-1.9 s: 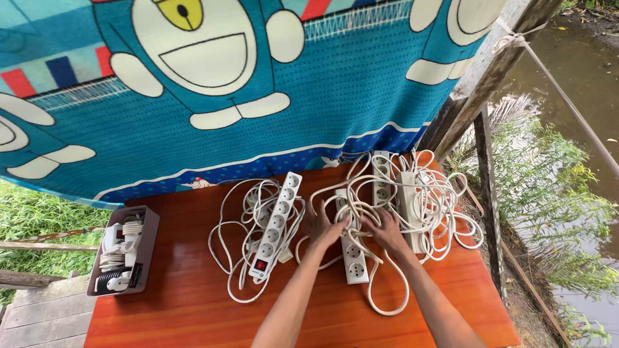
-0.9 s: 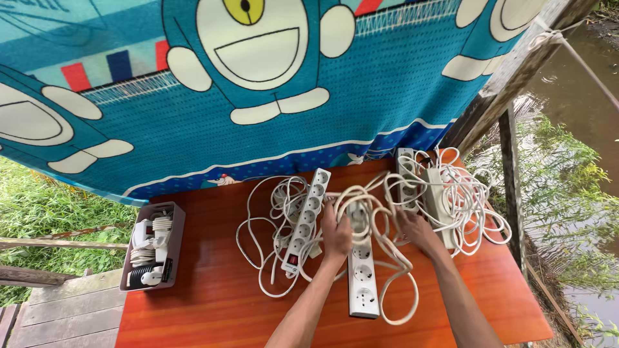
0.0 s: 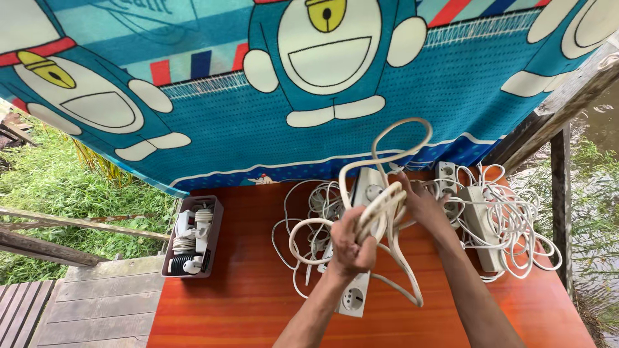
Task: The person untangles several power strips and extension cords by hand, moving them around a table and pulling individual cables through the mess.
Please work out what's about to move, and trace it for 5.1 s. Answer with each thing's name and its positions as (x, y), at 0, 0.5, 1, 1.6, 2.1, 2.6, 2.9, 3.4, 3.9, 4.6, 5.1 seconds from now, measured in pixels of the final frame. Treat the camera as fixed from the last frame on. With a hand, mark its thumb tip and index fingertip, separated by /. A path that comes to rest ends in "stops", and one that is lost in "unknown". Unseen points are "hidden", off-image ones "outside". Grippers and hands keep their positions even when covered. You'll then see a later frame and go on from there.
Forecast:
white power strip with black back and thick cream cord: (362, 242) (364, 239) (336, 230) (327, 229) (339, 223) (342, 211) (352, 211) (356, 218) (348, 214) (290, 218) (291, 239)
left hand: (360, 234)/(367, 216) (359, 223)/(361, 200) (323, 221)/(312, 200) (305, 252)/(302, 197) (349, 257)/(327, 218) (361, 219)/(329, 190) (374, 225)/(313, 193) (374, 220)/(372, 211) (363, 220)/(358, 203) (296, 218)/(252, 200) (291, 226)/(298, 223)
right hand: (401, 176)/(403, 184) (408, 182)/(396, 167) (341, 198)/(347, 177) (323, 205)/(341, 168) (332, 208)/(363, 171) (366, 202)/(369, 170) (391, 193)/(392, 164) (388, 198)/(376, 179) (338, 219)/(359, 167) (326, 173)/(320, 187) (238, 253)/(256, 252)

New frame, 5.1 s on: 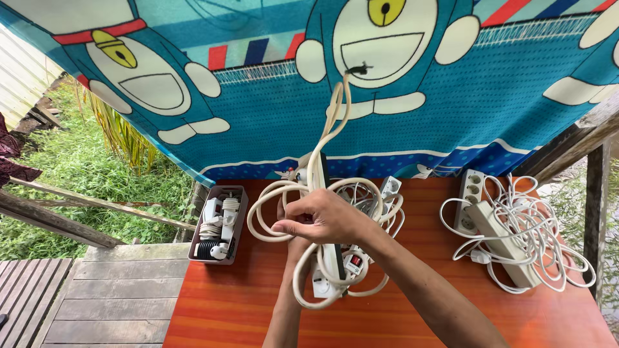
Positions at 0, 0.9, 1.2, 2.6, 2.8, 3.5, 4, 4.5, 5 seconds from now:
white power strip with black back and thick cream cord: (324, 228) (321, 230) (317, 226) (300, 225) (288, 228) (291, 235) stops
white power strip with red switch and thin white cord: (372, 227) (372, 227) (372, 227) (372, 227) (372, 227) (372, 227) (379, 217) (380, 212) (433, 209)
left hand: (321, 217)/(327, 215) (325, 228)/(326, 216) (315, 226)/(324, 227) (261, 264)/(240, 196) (300, 221)/(262, 167) (304, 232)/(280, 204) stops
right hand: (280, 232)/(295, 235) (299, 207)/(296, 203) (368, 167)/(360, 158) (296, 225)/(305, 192) (288, 225)/(297, 195) (294, 240)/(301, 206) (341, 227)/(340, 206) (356, 242)/(344, 231) (398, 230)/(392, 217)

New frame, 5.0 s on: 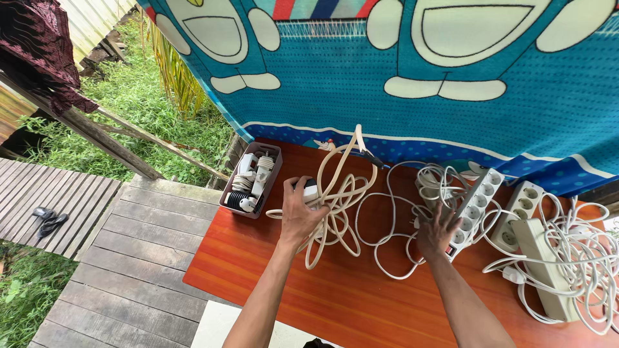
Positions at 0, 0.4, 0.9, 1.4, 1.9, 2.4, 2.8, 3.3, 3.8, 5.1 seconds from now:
white power strip with black back and thick cream cord: (313, 208) (314, 208) (325, 211) (372, 215) (375, 217) (377, 214) (375, 210) (376, 216) (381, 218) (363, 229)
left hand: (327, 207)/(309, 178) (327, 209)/(310, 178) (335, 217)/(327, 185) (385, 220)/(377, 189) (401, 229)/(381, 186) (406, 218)/(380, 183) (405, 207)/(380, 178) (405, 201)/(383, 179) (403, 196)/(384, 176) (371, 182)/(350, 179)
right hand: (424, 228)/(420, 214) (332, 219)/(347, 182) (326, 230)/(324, 216) (371, 236)/(371, 218) (379, 237)/(385, 232) (399, 225)/(400, 222) (412, 224)/(406, 221) (431, 245)/(437, 224) (422, 256)/(421, 252) (392, 254)/(400, 221)

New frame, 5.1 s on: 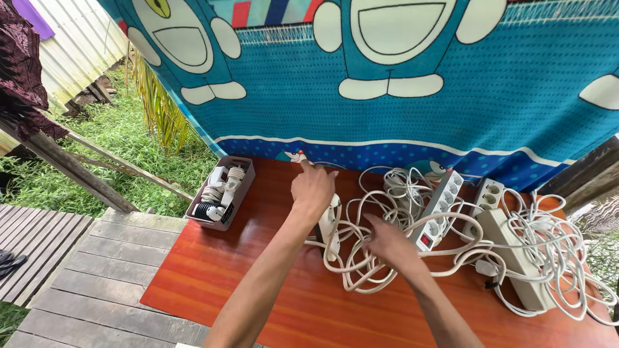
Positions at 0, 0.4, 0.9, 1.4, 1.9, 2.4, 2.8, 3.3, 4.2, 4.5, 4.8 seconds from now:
white power strip with black back and thick cream cord: (330, 220) (324, 213) (316, 216) (321, 217) (318, 231) (316, 232) (312, 236) (311, 229) (275, 225) (282, 237) (295, 252)
left hand: (335, 173)/(316, 172) (324, 155)/(305, 159) (324, 158)/(307, 162) (320, 165)/(297, 152) (322, 232)/(323, 201) (338, 220)/(314, 202) (329, 219)/(329, 210) (352, 241)/(358, 232) (321, 205)/(311, 208) (328, 210)/(317, 212) (345, 224)/(333, 219)
right hand: (359, 246)/(368, 214) (332, 251)/(357, 208) (325, 256)/(347, 232) (296, 229)/(335, 189) (305, 243)/(317, 210) (314, 245)/(323, 233) (318, 254)/(322, 232) (358, 248)/(356, 243) (358, 213)/(363, 215) (377, 226)/(372, 221) (377, 234)/(376, 218)

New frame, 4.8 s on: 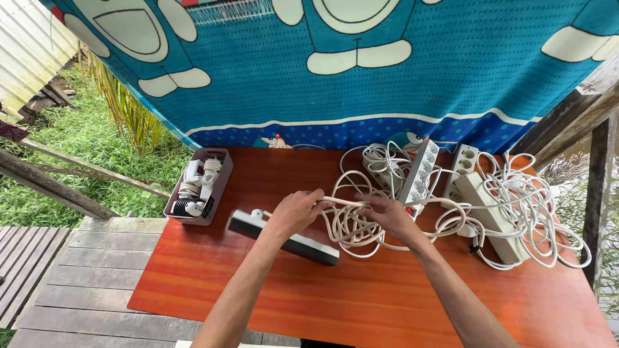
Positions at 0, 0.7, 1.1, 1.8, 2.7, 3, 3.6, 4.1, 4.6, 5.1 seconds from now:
white power strip with black back and thick cream cord: (283, 238) (291, 235) (286, 232) (253, 212) (247, 203) (251, 209) (254, 215) (257, 216) (278, 227) (294, 220)
left hand: (330, 204)/(318, 200) (357, 220)/(349, 209) (342, 223)/(332, 224) (317, 221)/(307, 215) (284, 215)/(271, 206) (284, 218)/(280, 195) (375, 262)/(374, 214) (365, 237)/(363, 212) (382, 197)/(406, 181) (398, 198)/(425, 182)
right hand: (363, 210)/(361, 195) (365, 239)/(373, 212) (344, 222)/(342, 203) (325, 223)/(329, 217) (313, 237)/(322, 240) (318, 244)/(323, 233) (378, 245)/(399, 222) (372, 240)/(393, 213) (393, 243)/(412, 200) (429, 250)/(433, 226)

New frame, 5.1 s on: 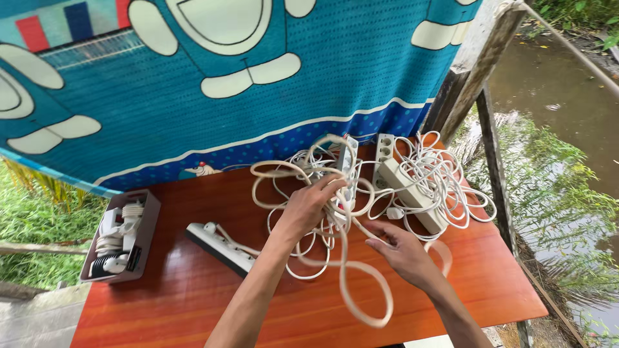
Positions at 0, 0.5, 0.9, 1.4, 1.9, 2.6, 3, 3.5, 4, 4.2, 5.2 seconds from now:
white power strip with black back and thick cream cord: (227, 251) (228, 251) (227, 256) (229, 254) (234, 254) (236, 255) (241, 256) (236, 250) (243, 248) (241, 251) (235, 250)
left hand: (327, 203)/(346, 183) (321, 203)/(328, 191) (329, 214)/(345, 197) (365, 224)/(347, 211) (419, 192)/(410, 193) (405, 192)/(372, 177) (464, 240)/(478, 225) (399, 208)/(404, 234) (387, 202)/(393, 232) (386, 206)/(395, 238) (429, 213)/(443, 218)
right hand: (366, 246)/(366, 221) (485, 214)/(476, 202) (503, 204)/(501, 195) (452, 197)/(451, 187) (471, 211)/(458, 210) (512, 219)/(493, 231) (523, 252)/(491, 268) (449, 258)/(455, 277) (451, 261)/(457, 254) (460, 250)/(460, 243) (461, 245)/(452, 232)

